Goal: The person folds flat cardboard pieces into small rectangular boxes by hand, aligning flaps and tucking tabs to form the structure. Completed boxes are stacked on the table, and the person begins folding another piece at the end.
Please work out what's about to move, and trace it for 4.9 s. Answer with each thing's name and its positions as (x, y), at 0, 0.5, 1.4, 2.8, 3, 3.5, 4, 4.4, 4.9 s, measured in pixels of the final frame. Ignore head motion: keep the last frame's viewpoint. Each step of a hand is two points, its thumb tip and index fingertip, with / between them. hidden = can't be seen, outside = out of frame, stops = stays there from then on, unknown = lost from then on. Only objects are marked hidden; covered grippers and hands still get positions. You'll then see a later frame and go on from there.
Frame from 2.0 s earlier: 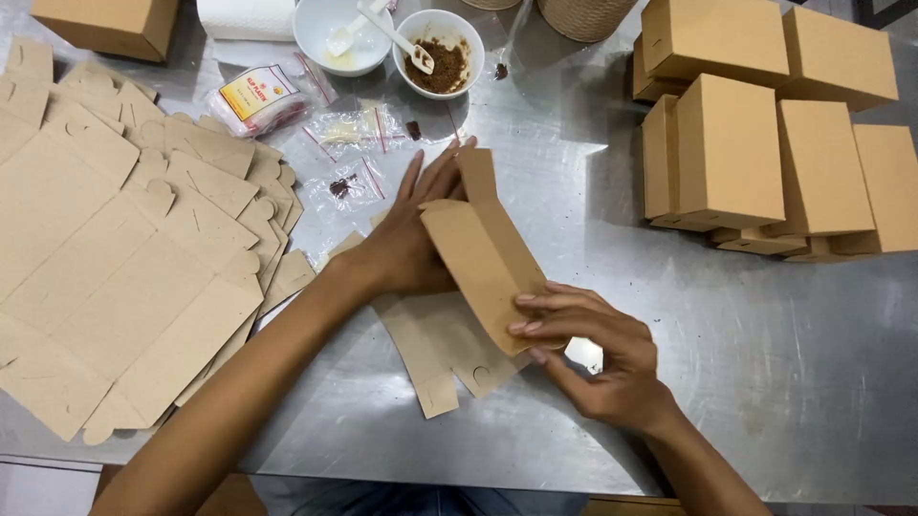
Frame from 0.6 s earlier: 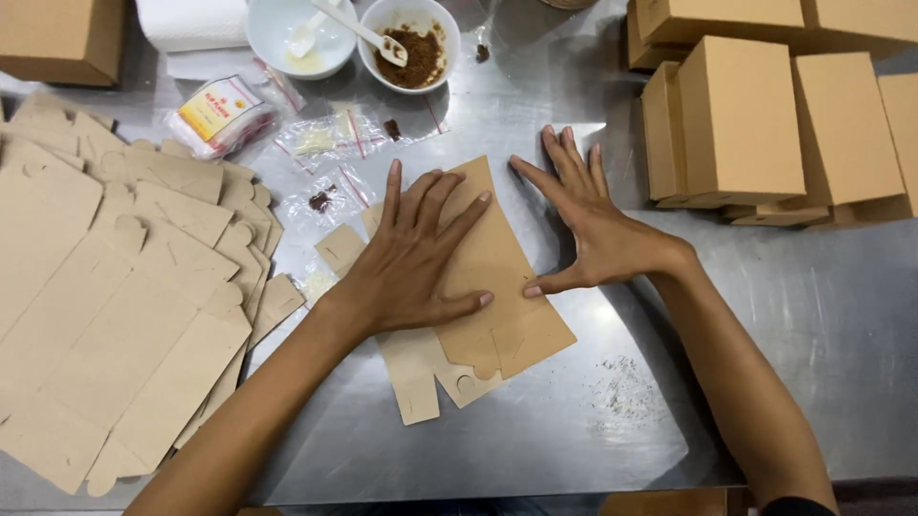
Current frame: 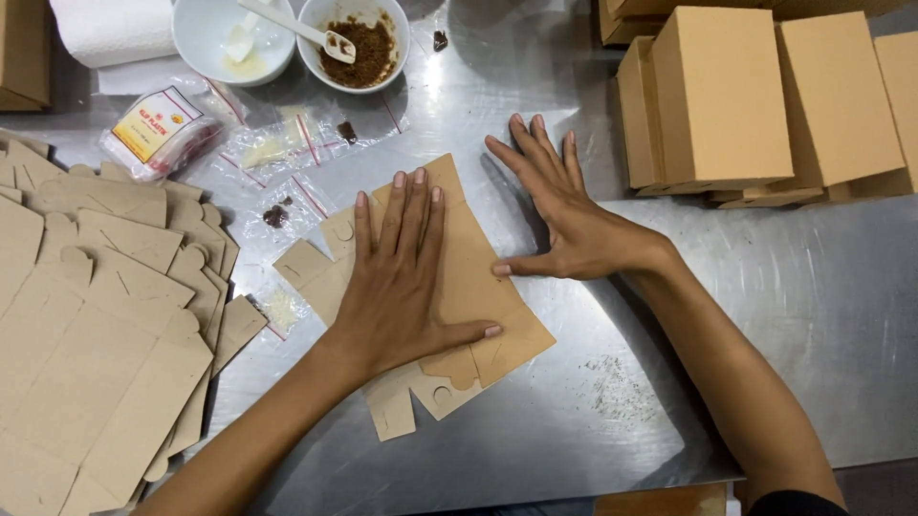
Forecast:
right hand: (492, 273)/(485, 143) (482, 239)/(488, 140) (465, 200)/(486, 132) (510, 326)/(482, 142) (499, 317)/(486, 138) (480, 284)/(488, 136) (467, 243)/(490, 135) (464, 202)/(493, 140) (474, 258)/(481, 146)

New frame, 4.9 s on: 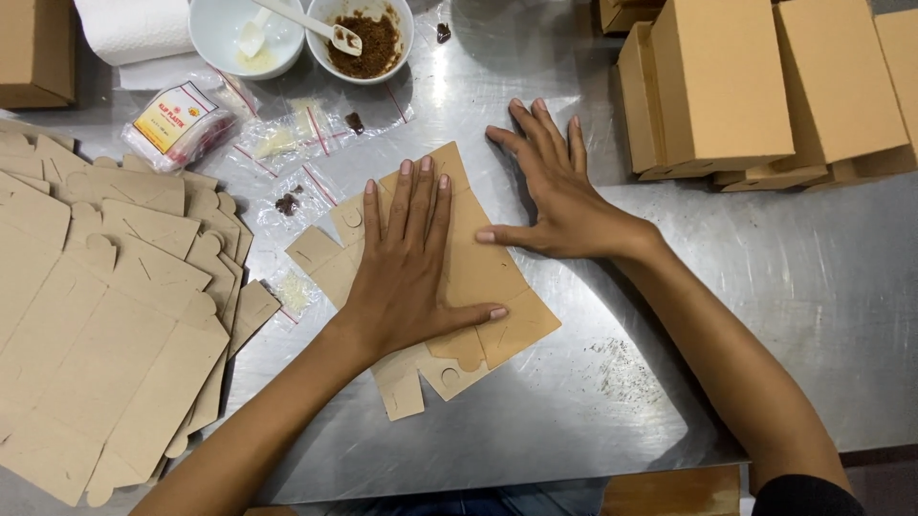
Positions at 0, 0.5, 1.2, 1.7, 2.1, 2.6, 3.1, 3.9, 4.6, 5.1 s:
brown die-cut cardboard box blank: (448, 277) (447, 275) (447, 276) (446, 275) (434, 275) (421, 283) (418, 285) (460, 240) (396, 267) (400, 251)
left hand: (509, 314)/(448, 178) (510, 316)/(447, 178) (508, 315)/(447, 178) (508, 314)/(447, 178) (380, 223)/(383, 181) (355, 266)/(330, 247) (341, 289)/(330, 231) (330, 279)/(309, 245) (260, 198)/(249, 205) (349, 185)/(343, 173)
right hand: (479, 240)/(484, 132) (504, 284)/(489, 124) (483, 235)/(490, 129) (473, 193)/(496, 133) (477, 193)/(498, 132) (471, 229)/(477, 215) (493, 378)/(468, 323) (599, 268)/(617, 258) (468, 296)/(445, 265) (435, 283)/(405, 254)

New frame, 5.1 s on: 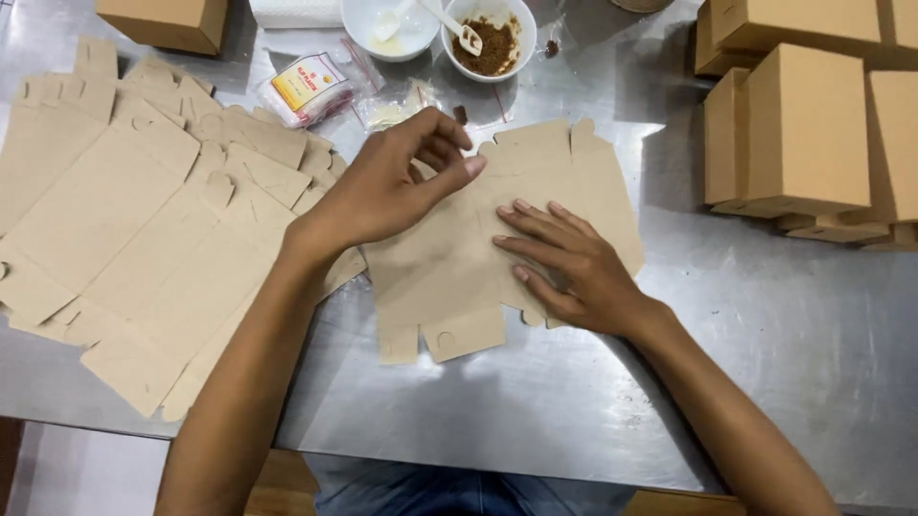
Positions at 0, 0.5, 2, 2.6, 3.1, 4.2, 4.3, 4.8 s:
brown die-cut cardboard box blank: (491, 236) (491, 237) (543, 224) stops
left hand: (480, 164)/(467, 154) (380, 214)/(349, 180) (507, 234)/(511, 145) (526, 305)/(543, 174) (508, 252)/(501, 130) (508, 221)/(498, 122) (516, 231)/(508, 130) (532, 272)/(530, 151)
right hand: (516, 271)/(496, 240) (518, 266)/(497, 243) (563, 232)/(561, 184) stops

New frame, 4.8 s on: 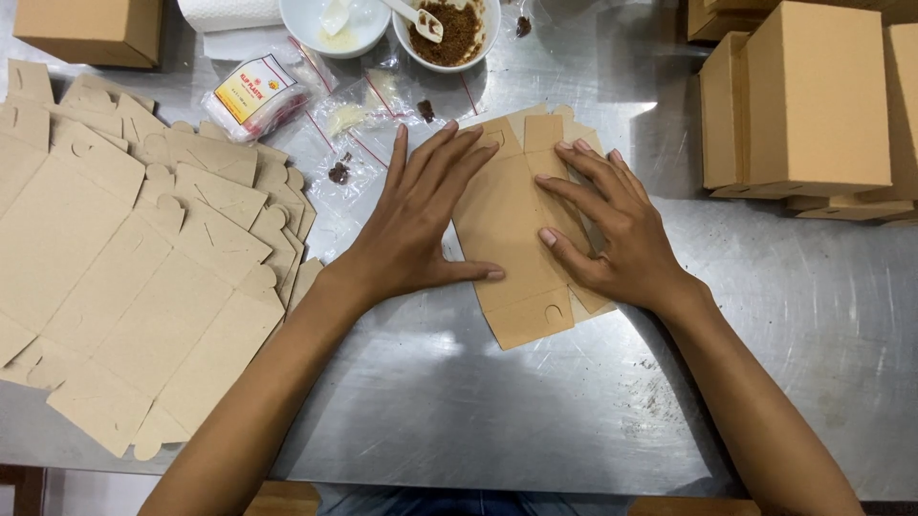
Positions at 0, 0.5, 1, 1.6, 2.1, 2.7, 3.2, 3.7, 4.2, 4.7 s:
brown die-cut cardboard box blank: (519, 226) (520, 227) (522, 229) (518, 215) (519, 214) (518, 214) (519, 214) (516, 211) (472, 219) (484, 212)
left hand: (508, 280)/(495, 148) (516, 303)/(510, 166) (513, 309)/(509, 165) (478, 277)/(464, 132) (477, 276)/(468, 138) (472, 218)/(463, 131) (467, 195)/(454, 129) (475, 189)/(465, 127) (366, 140)/(403, 67) (356, 102)/(392, 93)
right hand: (543, 232)/(541, 182) (544, 233)/(541, 180) (546, 232)/(543, 183) (564, 212)/(560, 177) (576, 204)/(568, 167) (578, 198)/(571, 176) (582, 194)/(572, 187) (586, 261)/(541, 206) (477, 349)/(444, 294) (513, 296)/(495, 275)

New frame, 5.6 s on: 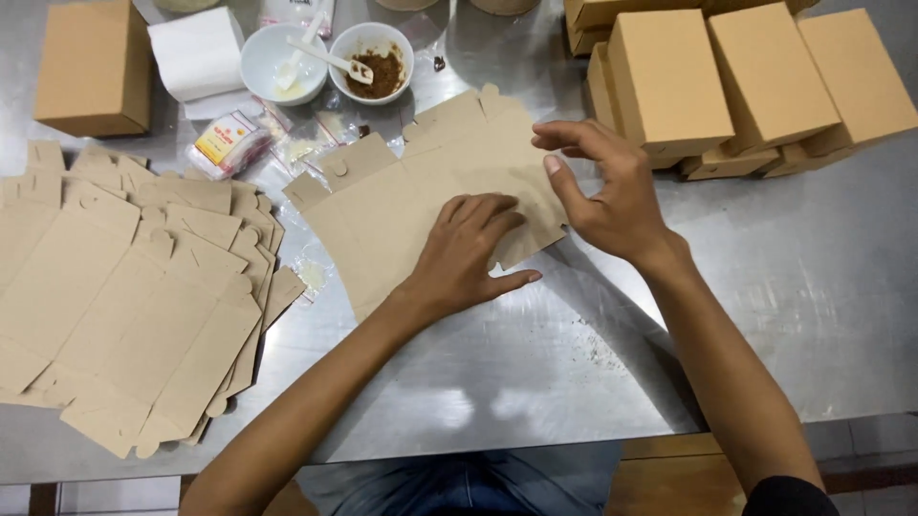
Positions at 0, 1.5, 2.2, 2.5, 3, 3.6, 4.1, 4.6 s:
brown die-cut cardboard box blank: (427, 204) (414, 171) (413, 178) (408, 181) stops
left hand: (533, 277)/(522, 221) (462, 203)/(467, 204) (457, 204)/(468, 190) (474, 209)/(487, 193) (469, 207)/(480, 201) (475, 212)/(484, 202) (467, 207)/(476, 194) (466, 204)/(473, 189)
right hand: (545, 156)/(531, 133) (535, 166)/(543, 169) (525, 201)/(546, 141) (504, 203)/(515, 181) (497, 205)/(504, 202) (499, 206)/(506, 206) (496, 202)/(522, 179) (500, 197)/(527, 205)

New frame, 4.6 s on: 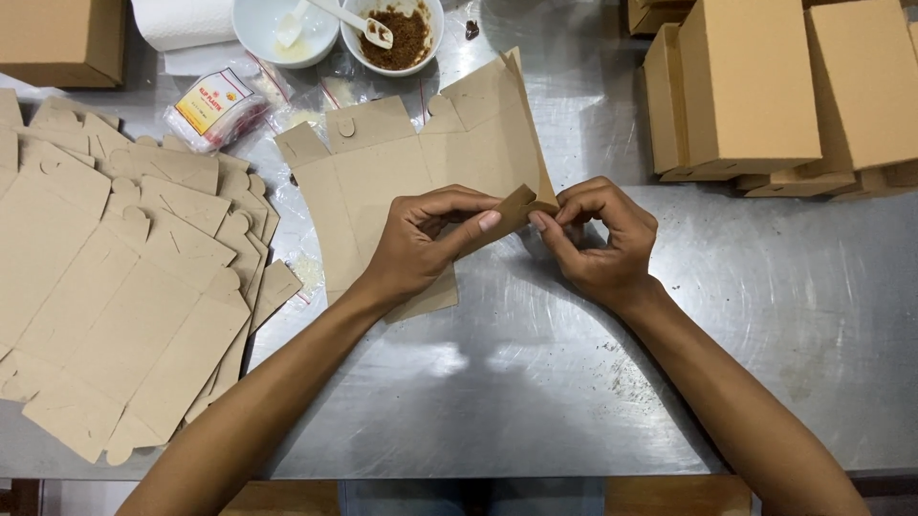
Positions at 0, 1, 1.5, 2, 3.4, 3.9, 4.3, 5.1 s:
brown die-cut cardboard box blank: (426, 175) (425, 175) (449, 191) (459, 178) (459, 207) (458, 142) (526, 141) (511, 156)
left hand: (496, 218)/(506, 201) (506, 236)/(508, 223) (539, 290)/(549, 267) (561, 243)/(560, 223) (561, 198)/(533, 175) (570, 221)/(549, 190) (577, 221)/(538, 162) (578, 217)/(567, 198)
right hand: (534, 209)/(565, 222) (530, 226)/(563, 236) (615, 168)/(601, 134) (587, 182)/(596, 133) (644, 167)/(595, 131) (638, 213)/(623, 163) (615, 217)/(626, 206) (607, 217)/(624, 224)

